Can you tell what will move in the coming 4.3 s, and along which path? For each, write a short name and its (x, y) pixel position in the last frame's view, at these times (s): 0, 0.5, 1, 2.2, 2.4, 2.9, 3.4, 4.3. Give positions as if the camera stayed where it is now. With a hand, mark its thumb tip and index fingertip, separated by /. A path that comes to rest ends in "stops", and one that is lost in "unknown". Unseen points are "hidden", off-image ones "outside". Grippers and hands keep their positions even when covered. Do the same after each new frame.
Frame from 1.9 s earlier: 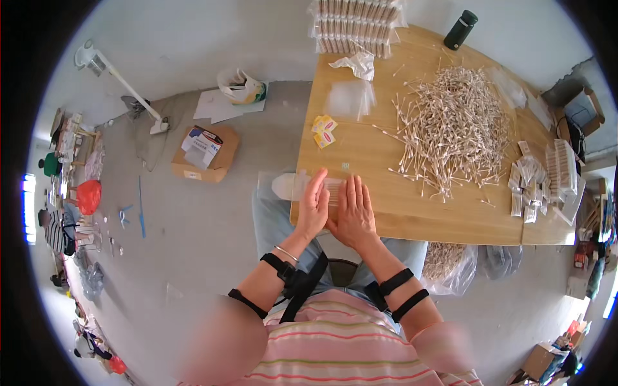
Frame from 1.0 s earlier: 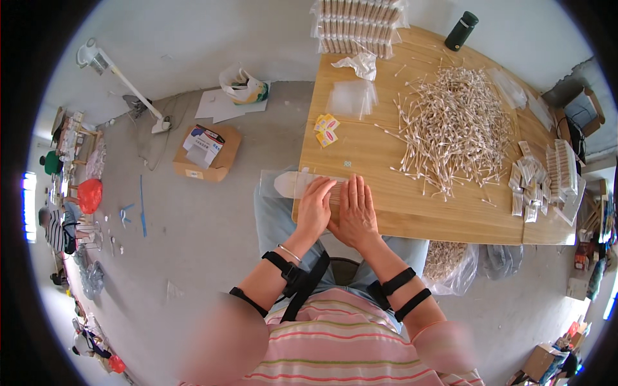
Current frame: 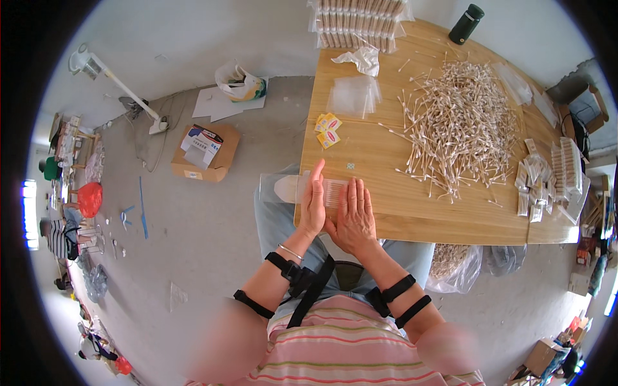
clear plastic bag: (283, 188) (283, 188) (283, 188) (295, 188) (296, 189) (289, 189) (288, 189) (298, 188)
bunch of cotton swabs: (333, 193) (333, 192) (320, 192) (310, 190) (308, 191) (300, 190) (293, 190) (301, 189)
left hand: (320, 182)/(327, 163) (317, 183)/(326, 164) (306, 182)/(313, 163) (293, 198)/(300, 171) (294, 200)/(301, 173) (273, 173)/(275, 170) (289, 174)/(294, 183) (293, 171)/(292, 181)
right hand: (325, 218)/(347, 186) (324, 214)/(345, 184) (314, 208)/(333, 179) (307, 214)/(324, 180) (302, 212)/(318, 179) unknown

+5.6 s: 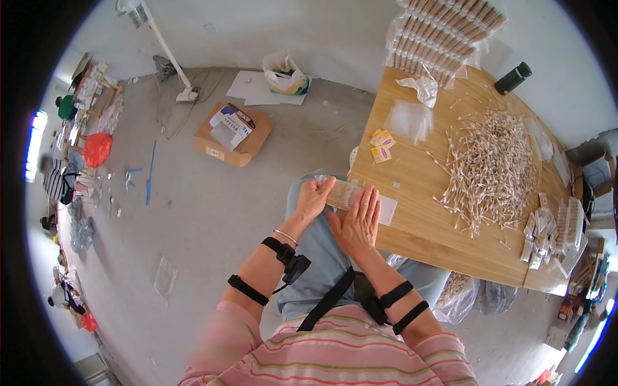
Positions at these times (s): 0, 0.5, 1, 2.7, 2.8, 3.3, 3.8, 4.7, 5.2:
yellow paper label: (380, 153) (380, 153) (380, 153) (384, 149) (385, 152) (365, 185) (358, 192) (346, 193) (343, 193)
right hand: (331, 215)/(363, 190) (323, 224)/(354, 195) (325, 228)/(354, 197) (379, 155)/(386, 152) (380, 157)/(386, 154) (367, 181)/(366, 188) (363, 189)/(365, 195) (356, 192)/(356, 196) (354, 193)/(352, 197)

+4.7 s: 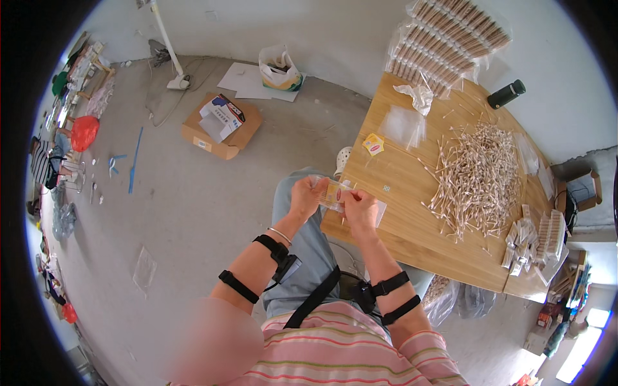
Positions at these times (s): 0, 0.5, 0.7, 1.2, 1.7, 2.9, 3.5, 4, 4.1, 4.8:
clear plastic bag: (331, 194) (330, 193) (330, 192) (330, 193) (323, 186) (318, 189) stops
bunch of cotton swabs: hidden hidden hidden hidden hidden (423, 208) (424, 208) (416, 209) (404, 210) (402, 218)
left hand: (326, 179)/(323, 186) (325, 179)/(323, 187) (323, 178)/(325, 185) (322, 178)/(324, 188) (345, 182)/(343, 168) (381, 216)/(384, 211) (383, 213)/(390, 210) (384, 219)/(384, 214) (384, 225)/(384, 222) (395, 226)/(401, 197)
right hand: (345, 193)/(344, 198) (343, 194)/(341, 198) (343, 194)/(341, 198) (338, 193)/(342, 196) (426, 221)/(439, 213) (420, 210)/(423, 205) (426, 215)/(428, 213) (421, 214)/(423, 210) (414, 214)/(416, 209) (423, 225)/(428, 216)

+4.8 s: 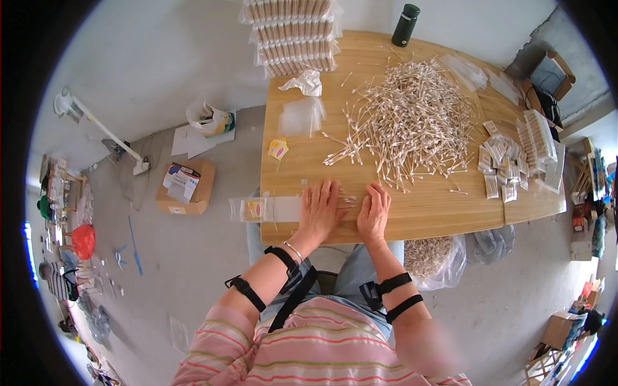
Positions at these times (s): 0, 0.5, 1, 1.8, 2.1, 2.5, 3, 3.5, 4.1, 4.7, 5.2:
bunch of cotton swabs: (344, 200) (325, 201) (324, 203) (332, 198) (334, 197) (316, 202) (321, 204) (324, 204) (320, 201) stops
left hand: (344, 210)/(334, 180) (328, 215)/(312, 184) (324, 215)/(311, 188) (341, 216)/(325, 181) (344, 222)/(331, 186) (299, 200)/(290, 181) (301, 199)/(294, 180) (309, 197)/(302, 179) (302, 191)/(304, 176) stops
right hand: (369, 197)/(369, 186) (337, 202)/(338, 187) (336, 197)/(332, 191) (355, 190)/(352, 182) (358, 191)/(356, 179) (315, 220)/(319, 189) (325, 210)/(331, 183) (332, 212)/(340, 182) (316, 218)/(330, 185) (316, 212)/(326, 180) (314, 232)/(323, 199)

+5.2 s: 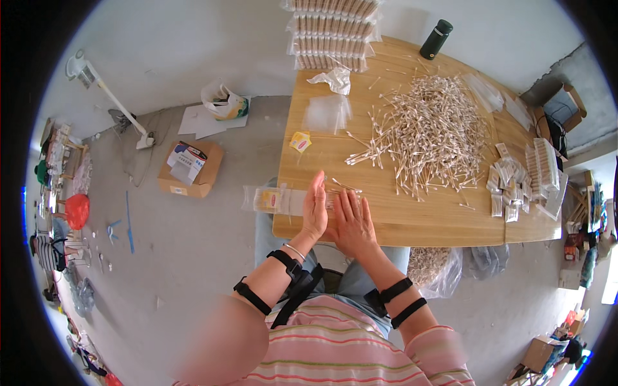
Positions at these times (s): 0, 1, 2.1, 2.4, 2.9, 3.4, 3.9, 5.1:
right hand: (326, 230)/(339, 198) (357, 190)/(362, 172) (328, 217)/(335, 186) (363, 190)/(367, 175) (353, 187)/(350, 178) (413, 226)/(412, 220) (369, 198)/(368, 184) (369, 163)/(372, 158)

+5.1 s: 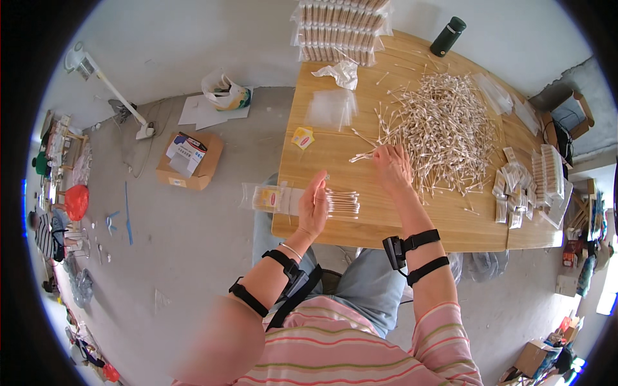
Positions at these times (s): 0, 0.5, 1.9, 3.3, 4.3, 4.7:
left hand: (322, 188)/(323, 172) (321, 187)/(321, 170) (309, 183)/(314, 166) (316, 200)/(311, 176) (319, 198)/(316, 177) (320, 200)/(316, 178)
right hand: (373, 161)/(376, 156) (360, 182)/(358, 175) (324, 220)/(337, 188) (352, 193)/(352, 189) (337, 186)/(340, 182) (364, 208)/(367, 199)

